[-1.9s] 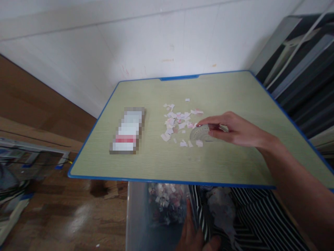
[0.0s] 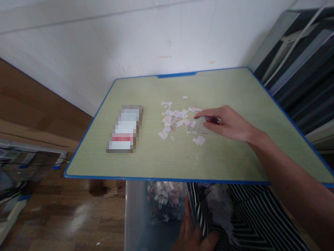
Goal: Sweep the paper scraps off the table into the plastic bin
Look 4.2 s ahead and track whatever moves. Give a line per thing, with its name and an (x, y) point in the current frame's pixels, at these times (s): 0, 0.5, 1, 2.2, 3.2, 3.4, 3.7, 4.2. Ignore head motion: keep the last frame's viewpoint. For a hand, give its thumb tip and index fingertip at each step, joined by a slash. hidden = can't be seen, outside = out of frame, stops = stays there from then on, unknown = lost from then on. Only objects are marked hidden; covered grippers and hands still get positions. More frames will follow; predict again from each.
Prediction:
clear plastic protractor: (201, 125) (188, 130) (202, 121) (211, 118) (213, 115) (213, 116) (211, 124) (213, 117)
left hand: (198, 247)/(211, 235) (201, 246)/(213, 236) (201, 246)/(213, 229) (201, 247)/(207, 222) (198, 247)/(209, 232) (198, 248)/(209, 232) (199, 247)/(210, 229) (199, 247)/(210, 232)
right hand: (202, 123)/(193, 121) (192, 129)/(181, 123) (203, 119)/(194, 115) (213, 117)/(202, 113) (218, 116)/(204, 111) (218, 114)/(205, 111) (213, 118)/(203, 117) (216, 114)/(205, 111)

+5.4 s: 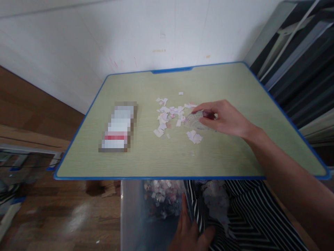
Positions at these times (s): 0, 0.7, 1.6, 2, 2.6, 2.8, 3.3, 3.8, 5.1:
clear plastic protractor: (199, 121) (200, 122) (196, 123) (198, 122) (199, 121) (200, 121) (199, 123) (200, 126) (210, 119)
left hand: (196, 239)/(204, 211) (197, 239)/(209, 219) (198, 241)/(209, 222) (196, 241)/(211, 229) (202, 241)/(207, 209) (199, 241)/(207, 215) (199, 242)/(209, 225) (199, 243)/(212, 230) (195, 241)/(208, 227)
right hand: (200, 118)/(190, 116) (201, 121)/(191, 118) (198, 121)/(189, 118) (200, 120)/(190, 118) (202, 120)/(192, 119) (204, 120)/(192, 119) (204, 123)/(191, 121) (201, 123)/(191, 123) (215, 118)/(202, 116)

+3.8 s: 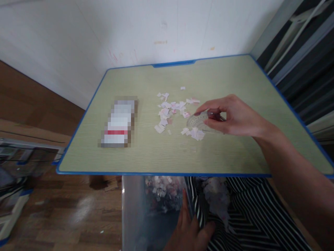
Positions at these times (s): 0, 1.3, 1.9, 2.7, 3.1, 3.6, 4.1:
clear plastic protractor: (202, 122) (213, 115) (205, 121) (206, 118) (200, 128) (237, 131) (231, 149)
small cluster of white paper scraps: (195, 133) (195, 133) (195, 132) (200, 135) (205, 137) (231, 157) (230, 163)
left hand: (198, 237)/(212, 224) (195, 235)/(208, 221) (194, 232)/(207, 218) (196, 233)/(212, 220) (196, 231)/(212, 220) (193, 229)/(211, 218) (194, 228)/(211, 218)
right hand: (203, 119)/(193, 118) (218, 114)/(204, 112) (208, 117)/(195, 114) (211, 118)/(200, 112) (205, 123)/(193, 121) (247, 129)/(232, 123) (238, 146)/(224, 139)

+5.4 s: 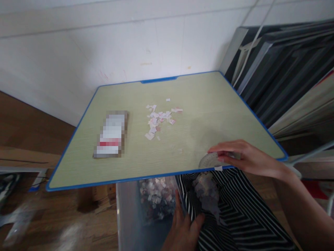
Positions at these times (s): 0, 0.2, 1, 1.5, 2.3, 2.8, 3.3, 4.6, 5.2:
clear plastic protractor: (214, 160) (213, 163) (178, 133) (176, 123) (178, 122) (183, 126) (213, 146) (185, 118) (185, 120)
left hand: (190, 230)/(203, 215) (190, 231)/(203, 215) (194, 229)/(205, 218) (196, 230)/(205, 218) (193, 229)/(195, 201) (193, 233)/(202, 218) (191, 230)/(202, 215) (193, 231)/(202, 218) (191, 231)/(203, 218)
right hand: (216, 157)/(206, 155) (216, 159)/(207, 156) (181, 132)/(179, 130) (178, 123)/(174, 118) (182, 120)/(176, 117) (186, 124)/(180, 123) (214, 144)/(206, 143) (189, 116)/(182, 113) (188, 118)/(183, 114)

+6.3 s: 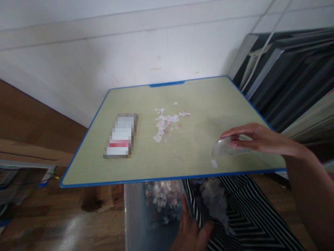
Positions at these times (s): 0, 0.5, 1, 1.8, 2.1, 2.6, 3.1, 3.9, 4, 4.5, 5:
clear plastic protractor: (226, 147) (234, 164) (236, 164) (189, 120) (184, 128) (178, 128) (175, 133) (170, 137) (170, 135) (176, 133) (175, 130)
left hand: (203, 239)/(210, 224) (199, 241)/(207, 223) (200, 240)/(210, 225) (200, 238)/(207, 220) (202, 236)/(203, 210) (207, 235)/(202, 203) (207, 236)/(202, 201) (213, 238)/(198, 201) (212, 237)/(195, 200) (214, 239)/(198, 203) (214, 235)/(196, 202)
right hand: (227, 143)/(217, 140) (235, 160)/(224, 157) (235, 160)/(225, 156) (192, 121)/(189, 116) (186, 126)/(182, 123) (181, 127)/(175, 125) (177, 132)/(170, 129) (173, 135)/(166, 132) (174, 133)/(166, 129) (178, 130)/(170, 128) (180, 128)/(173, 125)

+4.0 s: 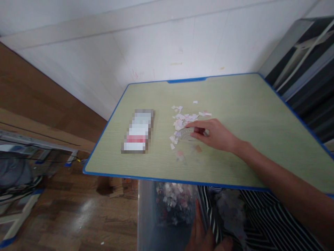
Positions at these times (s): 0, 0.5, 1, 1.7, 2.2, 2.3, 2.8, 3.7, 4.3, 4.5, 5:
clear plastic protractor: (187, 135) (194, 134) (195, 130) (184, 135) (183, 141) (186, 135) (188, 132) (178, 142) (223, 152) (197, 154) (166, 152)
left hand: (225, 250)/(207, 206) outside/(211, 210) (228, 249)/(208, 209) (230, 250)/(209, 207) (230, 250)/(208, 207) outside/(209, 208) outside/(208, 207) outside/(208, 209) outside/(224, 231) (217, 250)/(226, 231) (218, 246)/(225, 229)
right hand: (192, 133)/(184, 128) (197, 131)/(188, 127) (200, 129)/(192, 125) (190, 132)/(181, 128) (189, 136)/(179, 133) (190, 134)/(181, 131) (194, 130)/(185, 127) (183, 140)/(175, 138) (223, 150)/(231, 148) (200, 153)/(204, 150) (172, 151)/(166, 147)

